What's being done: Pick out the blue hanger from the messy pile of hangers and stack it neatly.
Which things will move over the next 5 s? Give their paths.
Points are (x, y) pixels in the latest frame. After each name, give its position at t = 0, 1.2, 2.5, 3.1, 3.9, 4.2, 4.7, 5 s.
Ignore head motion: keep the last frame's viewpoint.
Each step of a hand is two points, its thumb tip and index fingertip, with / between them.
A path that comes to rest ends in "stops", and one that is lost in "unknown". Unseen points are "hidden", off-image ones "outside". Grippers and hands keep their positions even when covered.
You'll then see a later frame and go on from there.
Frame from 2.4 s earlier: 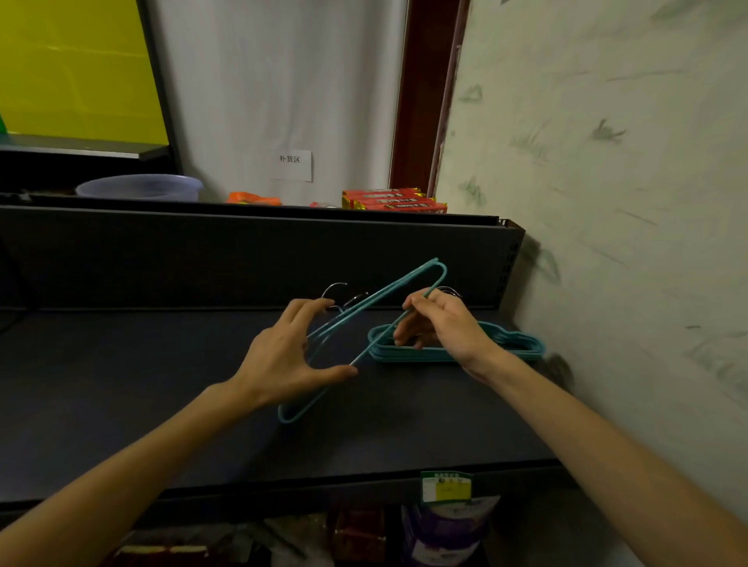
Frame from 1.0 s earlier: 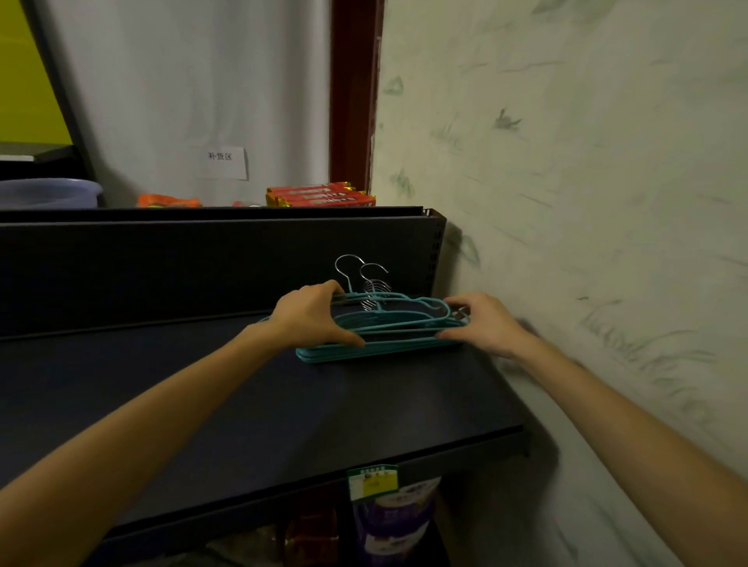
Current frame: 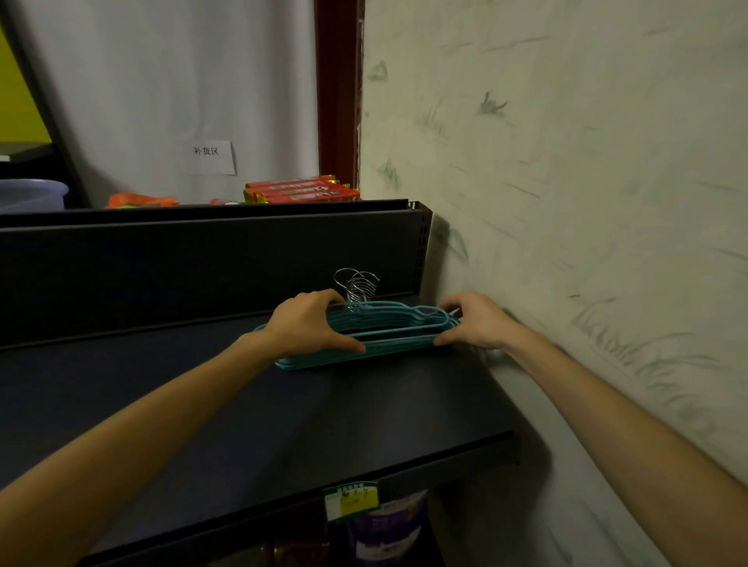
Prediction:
left hand: (366, 344)/(345, 301) (327, 368)/(307, 336) (301, 368)/(300, 329) (306, 368)/(299, 328) (297, 373)/(295, 326) (294, 372)/(291, 338) (243, 369)/(219, 306) outside
right hand: (433, 343)/(434, 316) (429, 356)/(421, 317) (435, 351)/(434, 312) (436, 349)/(427, 311) (447, 350)/(424, 309) (446, 345)/(422, 302) (363, 332)/(378, 265) (35, 395)/(85, 326)

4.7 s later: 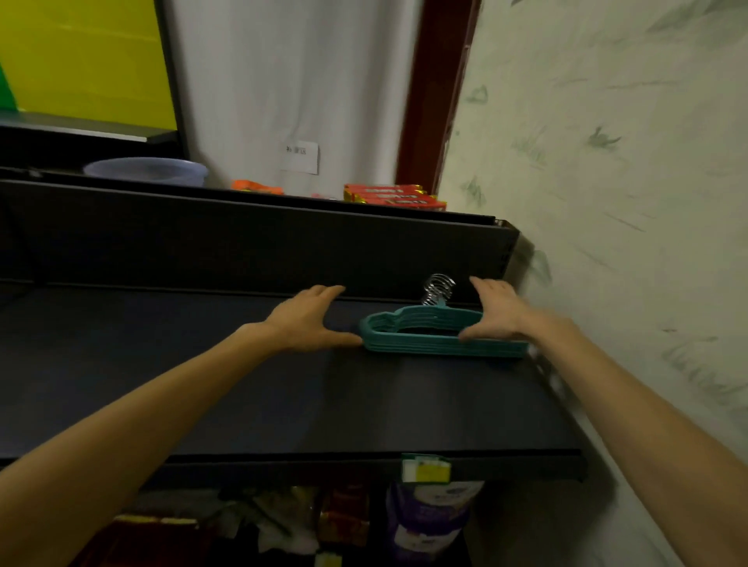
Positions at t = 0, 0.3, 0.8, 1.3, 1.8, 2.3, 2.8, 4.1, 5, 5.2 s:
left hand: (343, 340)/(326, 285) (24, 341)/(18, 298) outside outside outside outside outside outside outside outside
right hand: (445, 330)/(465, 273) (200, 326)/(238, 280) outside outside outside outside outside outside outside outside

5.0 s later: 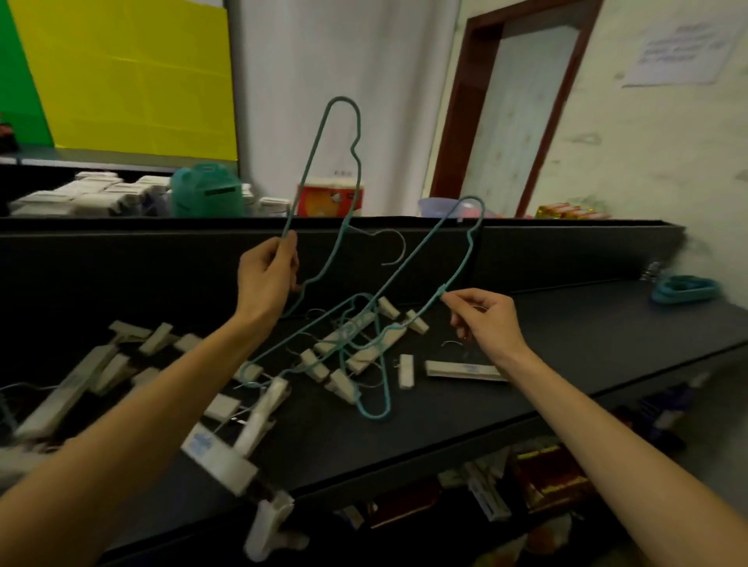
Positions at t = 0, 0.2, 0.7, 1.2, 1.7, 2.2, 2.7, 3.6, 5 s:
teal hanger: (418, 275) (501, 313) (706, 335) (738, 304) (723, 254) (682, 277) (670, 283) hidden hidden
teal hanger: (324, 205) (413, 231) (645, 262) (700, 223) (682, 216) (680, 224) (670, 250) (705, 253) (707, 269)
left hand: (300, 238)/(306, 270) (394, 256)/(407, 275) (640, 268)/(646, 275) (704, 239)/(705, 255) (683, 226)/(692, 235) (672, 257)/(662, 260) (665, 282)/(653, 280) (691, 267)/(680, 251) (684, 263)/(690, 262)
right hand: (452, 301)/(448, 305) (549, 323)/(543, 328) outside/(735, 342) outside (747, 278)/(741, 277) (704, 264)/(693, 265) (691, 276)/(680, 275) (741, 243)/(727, 246) (719, 279)/(712, 254)

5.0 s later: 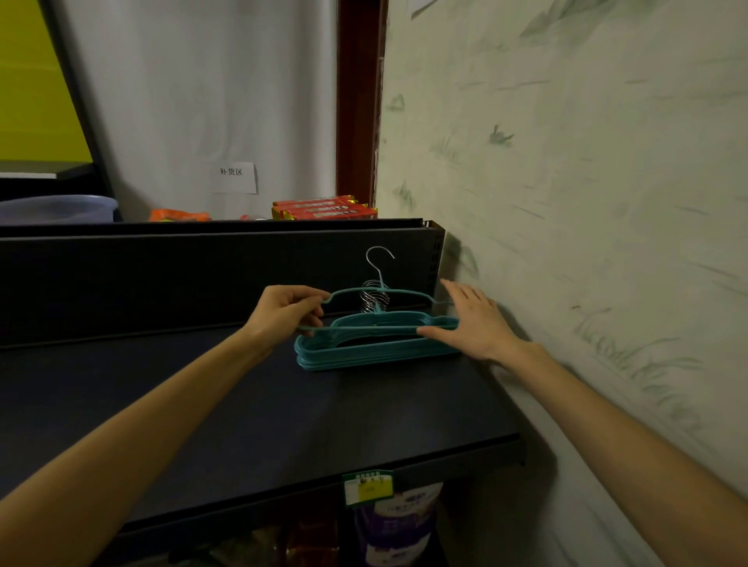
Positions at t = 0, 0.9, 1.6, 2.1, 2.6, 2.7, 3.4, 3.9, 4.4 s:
stack of teal hangers: (379, 344) (379, 344) (379, 344) (377, 342) (376, 341) (378, 342) (400, 330) stops
teal hanger: (381, 310) (377, 318) (380, 323) (377, 326) hidden hidden hidden hidden hidden
left hand: (317, 300)/(329, 298) (314, 307)/(320, 306) (320, 320)/(326, 314) (326, 333)/(324, 333) (307, 337)/(313, 341) (305, 336)/(311, 341) (41, 376)/(37, 341) outside outside
right hand: (419, 328)/(442, 279) (417, 337)/(422, 307) (424, 338)/(431, 318) (433, 348)/(431, 315) (448, 354)/(434, 323) (448, 353)/(435, 324) (192, 340)/(224, 278) outside outside

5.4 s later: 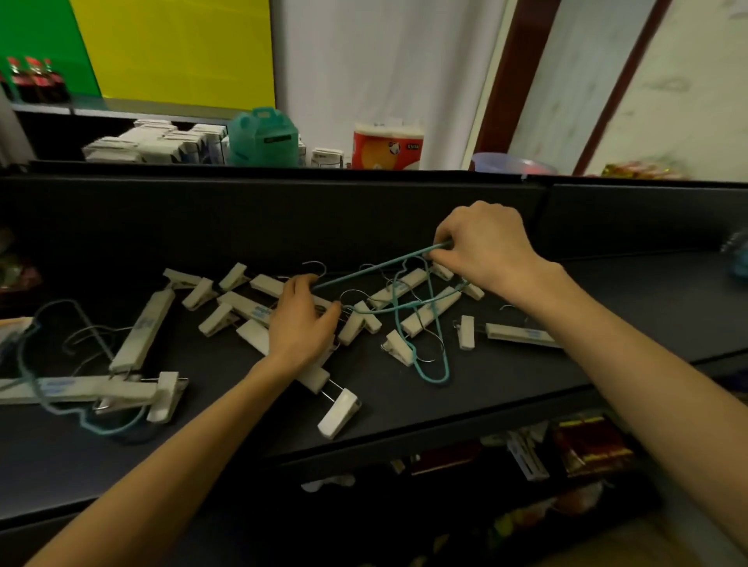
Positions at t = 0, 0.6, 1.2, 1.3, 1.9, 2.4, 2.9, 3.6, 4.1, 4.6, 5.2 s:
teal hanger: (383, 281) (365, 295) (373, 291) (371, 296) (369, 296) (425, 276) (513, 323) (509, 327) (743, 421) outside outside
teal hanger: (421, 318) (421, 318) (421, 318) (421, 318) (421, 318) (421, 318) (420, 312) (423, 269) (594, 296) outside outside
white clip hanger: (284, 357) (280, 356) (300, 341) (301, 344) (294, 354) (287, 360) (282, 355) (282, 355) (282, 355) hidden hidden
left hand: (336, 301)/(314, 273) (335, 318)/(309, 272) (315, 317)/(296, 268) (316, 318)/(296, 269) (311, 330)/(275, 287) (328, 326)/(314, 277) (381, 305)/(368, 295) (382, 279)/(384, 273) (548, 326)/(547, 334) outside outside
right hand: (420, 248)/(429, 243) (418, 265)/(415, 256) (424, 266)/(422, 256) (424, 269)/(420, 260) (399, 253)/(397, 242) (482, 274)/(477, 272) (551, 349)/(542, 345) (565, 375)/(556, 366) outside outside outside

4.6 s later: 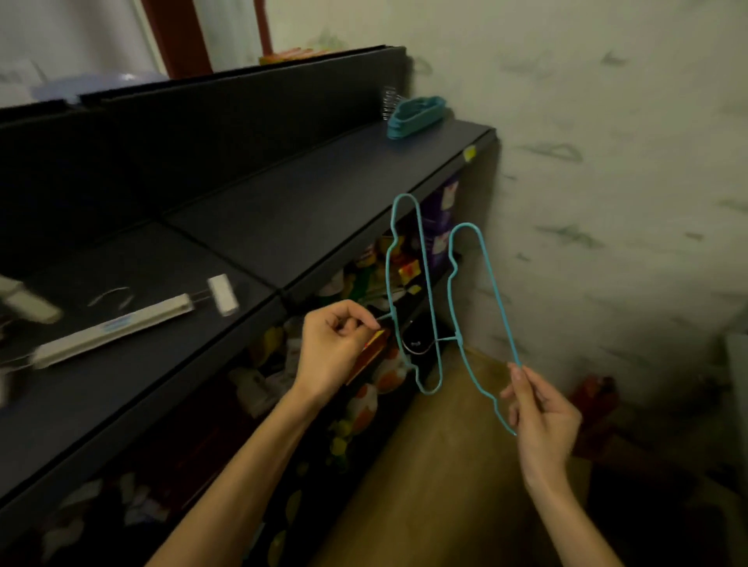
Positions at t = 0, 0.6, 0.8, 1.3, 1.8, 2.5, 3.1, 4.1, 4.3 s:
teal hanger: (482, 327) (533, 179) (516, 126) (521, 34) (488, 21) (445, 56) (443, 67) (436, 110) (431, 109)
teal hanger: (414, 295) (501, 187) (481, 143) (474, 85) (478, 82) (420, 126) (451, 88) (454, 85) (445, 91)
left hand: (374, 319)/(380, 328) (456, 154)/(460, 148) (442, 110)/(441, 105) (425, 65)/(425, 61) (421, 70)/(425, 70) (364, 101)/(364, 118) (393, 47)/(397, 72) (404, 49)/(407, 70) (399, 62)/(400, 86)
right hand: (520, 369)/(514, 358) (555, 202)/(547, 201) (538, 150)/(533, 148) (537, 56)/(532, 56) (495, 47)/(492, 47) (460, 73)/(455, 75) (456, 79)/(451, 85) (445, 71)/(453, 83) (450, 74)/(461, 90)

